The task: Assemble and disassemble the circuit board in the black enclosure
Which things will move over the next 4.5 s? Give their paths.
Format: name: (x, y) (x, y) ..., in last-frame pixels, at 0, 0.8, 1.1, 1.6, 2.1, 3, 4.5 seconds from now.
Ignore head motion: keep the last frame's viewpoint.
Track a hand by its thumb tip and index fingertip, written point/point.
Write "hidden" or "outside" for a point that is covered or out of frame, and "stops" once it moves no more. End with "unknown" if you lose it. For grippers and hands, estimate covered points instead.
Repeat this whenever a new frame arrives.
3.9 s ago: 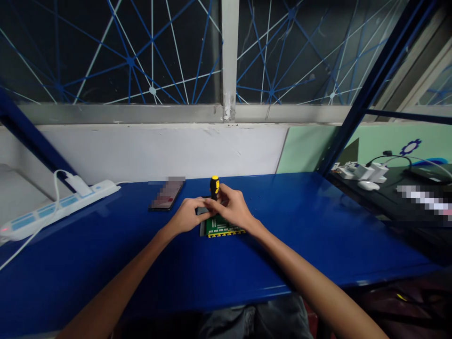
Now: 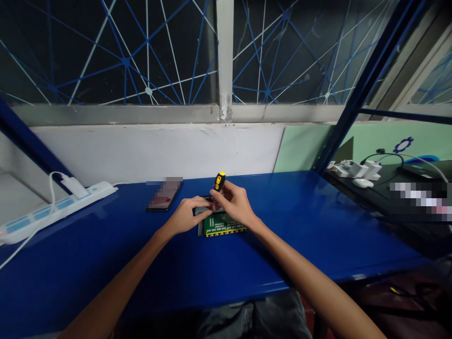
black and yellow screwdriver: (218, 187) (269, 180) (269, 194) stops
green circuit board with yellow ports: (224, 224) (224, 223) (224, 223) (224, 223) (224, 223) (224, 223) (224, 197)
left hand: (212, 212)/(216, 210) (219, 205)/(221, 205) (247, 205)/(252, 206) (239, 202)/(242, 201) (203, 223)/(205, 212) (207, 237)/(209, 218) (209, 209)/(206, 187)
right hand: (212, 193)/(212, 192) (262, 179)/(270, 187) (264, 196)/(270, 202) (263, 200)/(270, 204) (246, 194)/(258, 197) (241, 236)/(244, 215) (243, 205)/(244, 188)

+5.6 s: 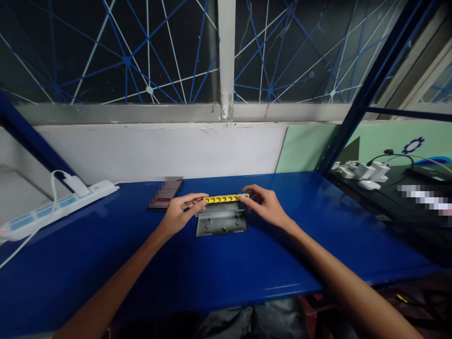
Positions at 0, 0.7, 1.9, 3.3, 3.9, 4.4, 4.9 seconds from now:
green circuit board with yellow ports: (226, 199) (223, 205) (224, 209) (224, 206) (222, 205) stops
left hand: (204, 202)/(208, 197) (203, 198)/(198, 218) (205, 201)/(198, 222) (206, 200)/(201, 218) stops
right hand: (242, 199)/(242, 195) (244, 192)/(248, 207) (243, 194)/(248, 206) (244, 194)/(240, 195) (242, 195)/(238, 193) (241, 197)/(239, 195) (234, 211)/(234, 196)

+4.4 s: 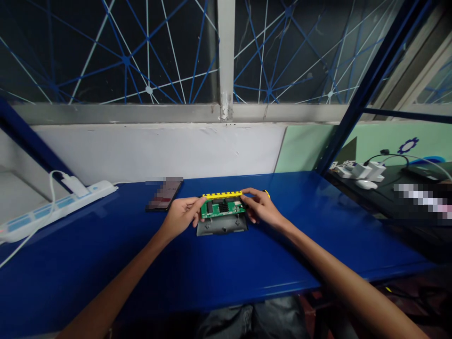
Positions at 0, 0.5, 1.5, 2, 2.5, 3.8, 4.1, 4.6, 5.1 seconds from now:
black and yellow screwdriver: (268, 196) (268, 196) (268, 196) (268, 196) (268, 196) (270, 183) (266, 183) (265, 183) (250, 189)
green circuit board with yellow ports: (222, 206) (220, 205) (222, 210) (224, 224) stops
left hand: (206, 199)/(202, 217) (206, 198)/(200, 215) (206, 220)/(210, 203) (209, 241)/(214, 216) (211, 241)/(216, 216) (212, 239)/(217, 216) (211, 237)/(217, 215) (213, 238)/(219, 217) (224, 222)/(227, 213)
right hand: (241, 197)/(238, 195) (235, 210)/(234, 196) (241, 216)/(238, 200) (243, 235)/(239, 213) (243, 237)/(237, 212) (272, 172)/(274, 169) (267, 176)/(269, 170) (266, 177)/(268, 171) (259, 179)/(260, 179)

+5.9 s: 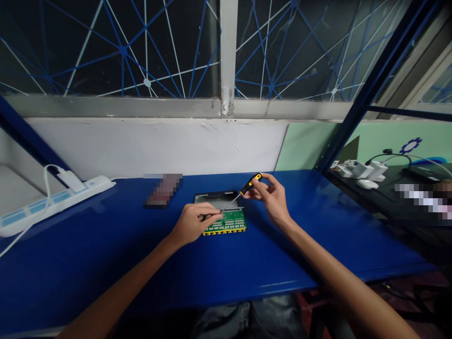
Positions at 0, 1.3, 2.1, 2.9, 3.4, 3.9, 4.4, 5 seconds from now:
black and yellow screwdriver: (246, 188) (224, 193) (223, 196) stops
right hand: (254, 180)/(256, 178) (224, 199)/(219, 179) (225, 206)/(215, 179) (227, 206)/(218, 177) (227, 205)/(223, 176) stops

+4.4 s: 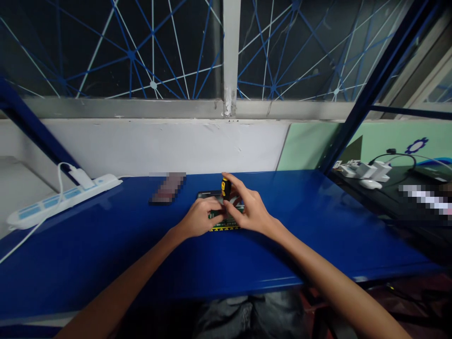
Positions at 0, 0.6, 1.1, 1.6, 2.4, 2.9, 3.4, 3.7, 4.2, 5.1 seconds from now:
black and yellow screwdriver: (225, 193) (227, 194) (230, 193) (230, 194) (228, 194) (227, 194) (238, 184) (264, 173) (255, 180) (250, 179)
left hand: (228, 214)/(228, 217) (228, 214)/(230, 218) (227, 215)/(230, 217) (227, 213)/(230, 215) (227, 214)/(229, 218) (226, 214)/(229, 217) (228, 213)/(232, 208) (230, 216)/(234, 211) (232, 220)/(237, 214) (233, 215)/(233, 215)
right hand: (230, 204)/(224, 174) (228, 204)/(225, 174) (230, 202)/(228, 172) (230, 201)/(227, 172) (229, 203)/(225, 174) (223, 203)/(222, 179) (233, 189)/(240, 165) (260, 172)/(265, 156) (250, 182)/(252, 164) (245, 178)/(254, 161)

